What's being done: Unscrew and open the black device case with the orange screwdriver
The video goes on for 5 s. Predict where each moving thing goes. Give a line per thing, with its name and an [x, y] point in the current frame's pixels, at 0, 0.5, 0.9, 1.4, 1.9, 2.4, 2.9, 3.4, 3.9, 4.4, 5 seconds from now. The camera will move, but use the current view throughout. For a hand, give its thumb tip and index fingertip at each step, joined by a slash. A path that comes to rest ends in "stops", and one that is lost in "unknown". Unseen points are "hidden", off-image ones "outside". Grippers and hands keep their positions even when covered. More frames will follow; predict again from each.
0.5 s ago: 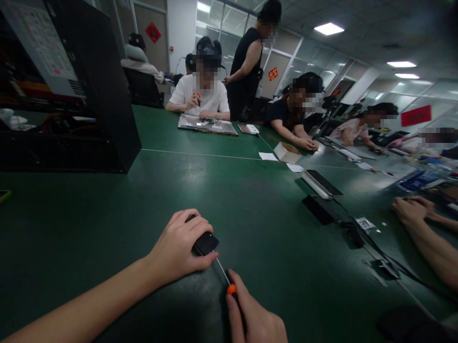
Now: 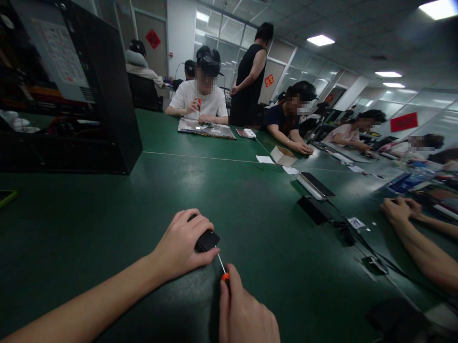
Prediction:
orange and black screwdriver: [226, 278] [238, 278] [228, 243] [226, 244] [232, 236] [230, 235] [235, 229] [234, 226] [237, 227] stops
black case base with green circuit board: [205, 245] [205, 245] [204, 245] [206, 250] [204, 251] [205, 249] [207, 236] [208, 236] [212, 241] [212, 244] [211, 237]
flat black case lid: [206, 238] [207, 238] [206, 238] [209, 244] [208, 244] [210, 242] [210, 232] [212, 230] [210, 226] [207, 227] [201, 218]
left hand: [213, 250]/[213, 234] [214, 251]/[213, 234] [212, 251]/[213, 234] [214, 260]/[214, 239] [212, 260]/[215, 237] [214, 269]/[217, 214] [213, 254]/[208, 207] [214, 258]/[210, 208] [216, 256]/[207, 202] [211, 244]/[203, 200] [207, 230]/[202, 201]
right hand: [225, 288]/[224, 267] [237, 283]/[231, 268] [227, 249]/[233, 247] [225, 252]/[227, 249] [232, 242]/[230, 238] [229, 240]/[229, 235] [233, 235]/[231, 230] [232, 232]/[230, 228] [234, 232]/[232, 227] [234, 235]/[232, 231] [233, 236]/[232, 231]

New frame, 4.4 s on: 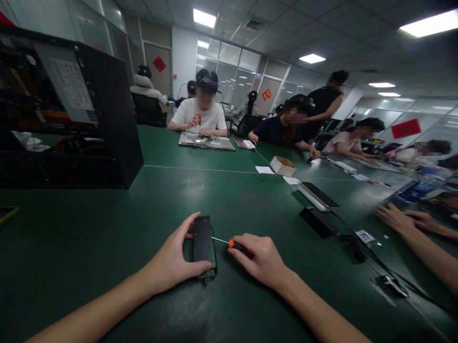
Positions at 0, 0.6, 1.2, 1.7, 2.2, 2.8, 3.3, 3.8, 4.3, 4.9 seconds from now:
orange and black screwdriver: [233, 244] [231, 246] [232, 243] [232, 244] [233, 235] [231, 234] [234, 238] stops
black case base with green circuit board: [208, 261] [206, 253] [206, 253] [206, 253] [206, 253] [206, 253] [205, 255] [213, 252] [361, 267] [363, 279]
flat black case lid: [203, 243] [197, 233] [196, 236] [196, 234] [189, 225] [172, 214] [185, 222] [186, 219] [188, 226] [208, 253]
left hand: [207, 261]/[200, 213] [202, 245]/[199, 214] [204, 248]/[198, 211] [202, 243]/[196, 209] [194, 233]/[192, 210] [157, 201]/[184, 201] [189, 219]/[191, 206] [187, 217]/[182, 212] [193, 224]/[192, 210] [207, 246]/[203, 235]
right hand: [231, 252]/[230, 246] [231, 252]/[229, 246] [230, 249]/[229, 244] [230, 251]/[228, 246] [234, 241]/[230, 235] [234, 240]/[231, 231] [191, 287]/[208, 229] [215, 261]/[210, 230] [357, 268]/[363, 253] [233, 256]/[227, 231]

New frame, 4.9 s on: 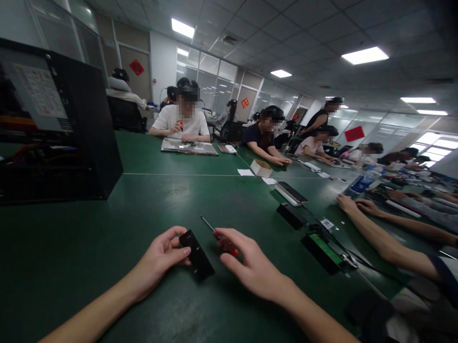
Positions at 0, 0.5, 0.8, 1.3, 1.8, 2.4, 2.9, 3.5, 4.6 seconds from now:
flat black case lid: [196, 255] [195, 248] [287, 217] [319, 238] [318, 237] [328, 243] [320, 240] [318, 238] hidden
closed black device case: [291, 216] [291, 216] [291, 216] [291, 216] [291, 216] [291, 216] [291, 216] [291, 216] [281, 213]
left hand: [194, 249]/[190, 240] [194, 251]/[195, 245] stops
right hand: [220, 255]/[213, 233] [206, 257]/[192, 248] [283, 237]/[275, 224] [317, 242]/[313, 232] [322, 246]/[318, 237] [331, 223]/[328, 227] [314, 227]/[313, 237] [316, 231]/[311, 237] [284, 214]/[286, 213]

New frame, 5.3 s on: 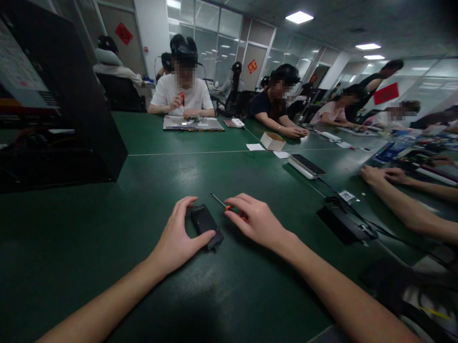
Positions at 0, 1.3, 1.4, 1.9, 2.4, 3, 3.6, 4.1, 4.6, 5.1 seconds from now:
orange and black screwdriver: [230, 209] [220, 192] [221, 192] [222, 193] [223, 191] [226, 194] [228, 184] [228, 198] [225, 200] [226, 201]
right hand: [227, 215]/[223, 204] [206, 196]/[205, 187] [206, 196]/[205, 187] [205, 185]/[212, 177] [212, 171]/[219, 167] [218, 172]/[227, 171] [217, 174]/[225, 175] [214, 184]/[226, 188] stops

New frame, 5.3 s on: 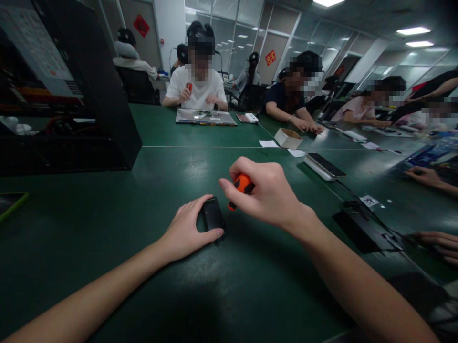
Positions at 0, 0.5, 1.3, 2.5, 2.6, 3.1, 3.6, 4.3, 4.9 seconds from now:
orange and black screwdriver: [237, 195] [238, 195] [236, 199] [239, 197] [239, 198] [235, 204] [234, 200] [225, 192] [221, 190]
right hand: [221, 182]/[234, 186] [223, 181]/[237, 186] [226, 198]/[228, 189] [231, 203]/[218, 183] [235, 198]/[219, 187] [237, 206]/[217, 199] [236, 201]/[215, 190] [227, 190]/[216, 185] [222, 192]/[211, 178]

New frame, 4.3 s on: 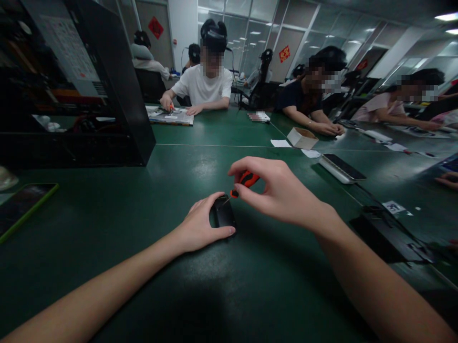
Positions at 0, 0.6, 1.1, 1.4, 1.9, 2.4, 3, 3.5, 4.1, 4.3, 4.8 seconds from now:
orange and black screwdriver: [238, 189] [234, 187] [236, 196] [237, 197] [236, 196] [234, 197] [244, 190] [239, 194] [240, 200] [245, 195] [275, 221]
closed black device case: [224, 214] [224, 215] [224, 216] [223, 215] [223, 215] [222, 215] [220, 214] [219, 214] [221, 215] [220, 214] [216, 227]
left hand: [235, 230]/[225, 193] [234, 229]/[224, 192] [232, 228]/[220, 191] [231, 227]/[219, 191] [230, 228]/[214, 188] [230, 229]/[215, 189] [228, 227]/[212, 189] [227, 227]/[212, 190] [230, 228]/[218, 190] [230, 228]/[218, 189] [221, 251]/[227, 220]
right hand: [240, 187]/[229, 182] [236, 189]/[225, 174] [241, 200]/[226, 186] [242, 198]/[232, 195] [245, 199]/[219, 184] [242, 200]/[216, 191] [235, 193]/[224, 180] [236, 191]/[218, 174] [247, 204]/[225, 201] [237, 197]/[226, 190] [282, 223]/[282, 236]

